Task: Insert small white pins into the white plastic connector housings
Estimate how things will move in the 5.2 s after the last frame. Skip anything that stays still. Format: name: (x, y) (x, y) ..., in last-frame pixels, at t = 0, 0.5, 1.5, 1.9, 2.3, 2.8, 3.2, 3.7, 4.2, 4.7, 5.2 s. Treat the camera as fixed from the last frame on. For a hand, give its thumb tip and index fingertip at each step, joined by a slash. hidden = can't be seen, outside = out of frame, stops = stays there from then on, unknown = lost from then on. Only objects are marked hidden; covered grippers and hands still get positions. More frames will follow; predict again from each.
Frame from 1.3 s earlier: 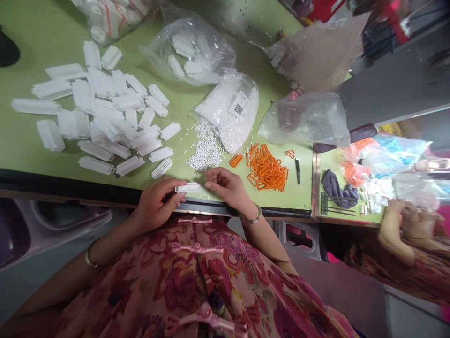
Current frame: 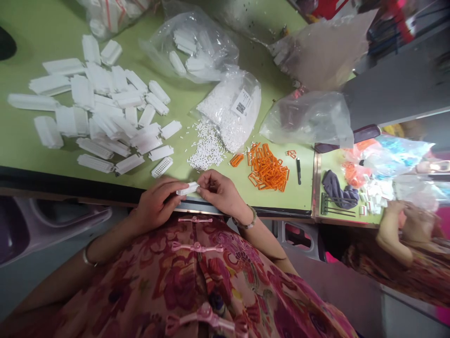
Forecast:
white plastic connector housing: (188, 189) (181, 181) (185, 185) (186, 188) (163, 110) hidden hidden hidden hidden hidden hidden
white plastic connector housing: (171, 129) (171, 129) (171, 129) (171, 129) (171, 129) (171, 129) (186, 148) (203, 179) (199, 184) (190, 182) (180, 177)
left hand: (180, 194)/(187, 190) (175, 187)/(178, 179) (178, 191)/(184, 184) (178, 193)/(185, 187) (158, 117)/(156, 105) (171, 114)/(160, 108) (183, 150)/(182, 145) (200, 181)/(200, 177) (196, 185)/(201, 180) (191, 185)/(189, 179) (183, 181)/(180, 173)
right hand: (195, 190)/(199, 188) (197, 173)/(198, 178) (187, 187)/(189, 180) (187, 191)/(188, 186) (205, 186)/(199, 178) (218, 186)/(211, 185) (213, 178)/(208, 166) (205, 187)/(198, 177) (203, 192)/(201, 176) (217, 165)/(212, 155) (196, 189)/(197, 164)

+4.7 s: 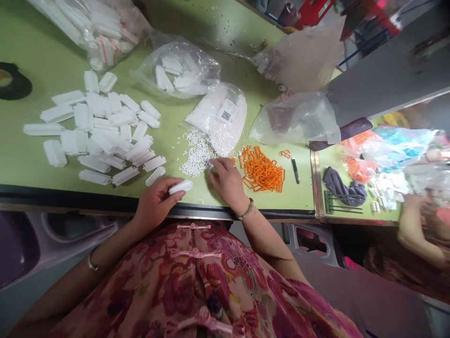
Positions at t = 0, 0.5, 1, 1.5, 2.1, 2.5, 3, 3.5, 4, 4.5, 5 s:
white plastic connector housing: (181, 188) (171, 184) (168, 184) (173, 185) (178, 185) (182, 188) (183, 190) (183, 194) (183, 196) (164, 187) (171, 190)
left hand: (183, 191)/(182, 185) (175, 188)/(173, 181) (172, 188)/(170, 181) (177, 190)/(174, 182) (181, 191)/(179, 183) (184, 193)/(182, 187) (184, 195)/(184, 190) (184, 198)/(185, 194) (184, 198)/(185, 195) (166, 191)/(167, 185) (172, 193)/(173, 187)
right hand: (209, 171)/(205, 162) (191, 196)/(191, 172) (179, 201)/(180, 170) (228, 195)/(228, 196) (227, 198)/(223, 195) (216, 194)/(216, 197) (192, 192)/(192, 195) (191, 192)/(192, 196) (188, 196)/(186, 191) (204, 188)/(202, 188) (188, 193)/(191, 196)

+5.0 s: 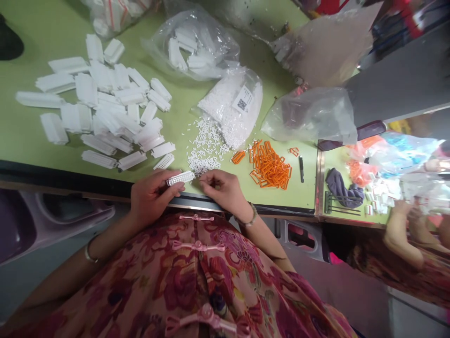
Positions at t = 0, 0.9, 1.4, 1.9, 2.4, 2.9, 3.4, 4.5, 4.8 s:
white plastic connector housing: (181, 178) (191, 188) (197, 187) (182, 174) (192, 180) (193, 184) (194, 186) (187, 180) (190, 180)
left hand: (180, 182)/(181, 176) (192, 191)/(195, 185) (195, 191)/(197, 186) (185, 179)/(183, 174) (194, 185)/(190, 177) (194, 187)/(194, 182) (193, 189)/(193, 183) (188, 184)/(188, 179) (192, 186)/(190, 178)
right hand: (196, 183)/(198, 186) (197, 185)/(193, 182) (202, 188)/(199, 182) (227, 176)/(226, 171) (219, 181)/(216, 185) (201, 184)/(199, 188) (197, 189)/(192, 180) (223, 178)/(220, 180) (217, 181)/(215, 183)

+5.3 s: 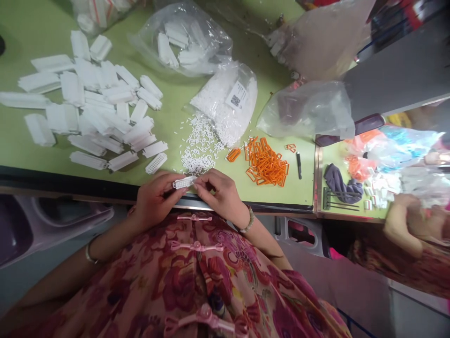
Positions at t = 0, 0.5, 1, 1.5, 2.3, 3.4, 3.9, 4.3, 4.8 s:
white plastic connector housing: (185, 182) (186, 187) (185, 183) (187, 186) (161, 174) (184, 183) (192, 186) (178, 172) (183, 175)
left hand: (183, 186)/(185, 180) (183, 189)/(188, 185) (183, 189)/(184, 183) (184, 191)/(187, 186) (163, 179)/(158, 173) (179, 187)/(185, 182) (186, 189)/(191, 185) (179, 180)/(177, 173) (182, 182)/(180, 174)
right hand: (194, 185)/(195, 190) (193, 184)/(195, 190) (191, 184)/(190, 176) (188, 188)/(189, 180) (187, 184)/(182, 184) (188, 181)/(186, 178) (189, 187)/(189, 180) (220, 172)/(220, 168) (212, 177)/(208, 178)

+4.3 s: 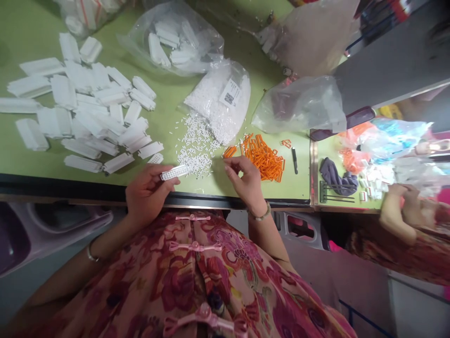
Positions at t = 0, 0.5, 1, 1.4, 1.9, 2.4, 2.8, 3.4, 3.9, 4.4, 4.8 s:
white plastic connector housing: (174, 172) (180, 175) (184, 178) (183, 182) (187, 183) (189, 184) (172, 172) (182, 176) (181, 182) (187, 182) (180, 175)
left hand: (177, 179)/(174, 172) (179, 182)/(177, 173) (182, 183)/(182, 177) (180, 185)/(184, 179) (181, 186)/(187, 182) (182, 188)/(189, 184) (173, 178)/(170, 172) (180, 182)/(180, 175) (179, 183)/(184, 178) (180, 185)/(186, 181) (178, 181)/(179, 175)
right hand: (217, 170)/(216, 167) (209, 176)/(205, 177) (197, 180)/(196, 181) (188, 180)/(186, 182) (185, 186)/(183, 177) (183, 187)/(184, 179) (212, 176)/(210, 177) (193, 179)/(192, 181) (185, 178)/(183, 178) (182, 184)/(179, 176) (203, 169)/(201, 156)

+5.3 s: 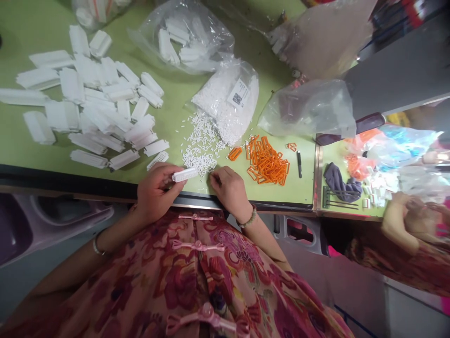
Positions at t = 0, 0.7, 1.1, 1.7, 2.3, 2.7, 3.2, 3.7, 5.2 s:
left hand: (183, 179)/(182, 173) (186, 182)/(185, 177) (184, 183)/(185, 179) (183, 180)/(181, 174) (182, 182)/(183, 178) (183, 184)/(185, 179) (182, 186)/(186, 181) (178, 177)/(173, 171) (183, 181)/(181, 177)
right hand: (210, 177)/(208, 182) (187, 177)/(186, 179) (194, 177)/(192, 169) (200, 183)/(200, 186) (185, 178)/(183, 179) (185, 181)/(185, 178) (180, 185)/(180, 177) (222, 172)/(221, 171) (179, 181)/(179, 181)

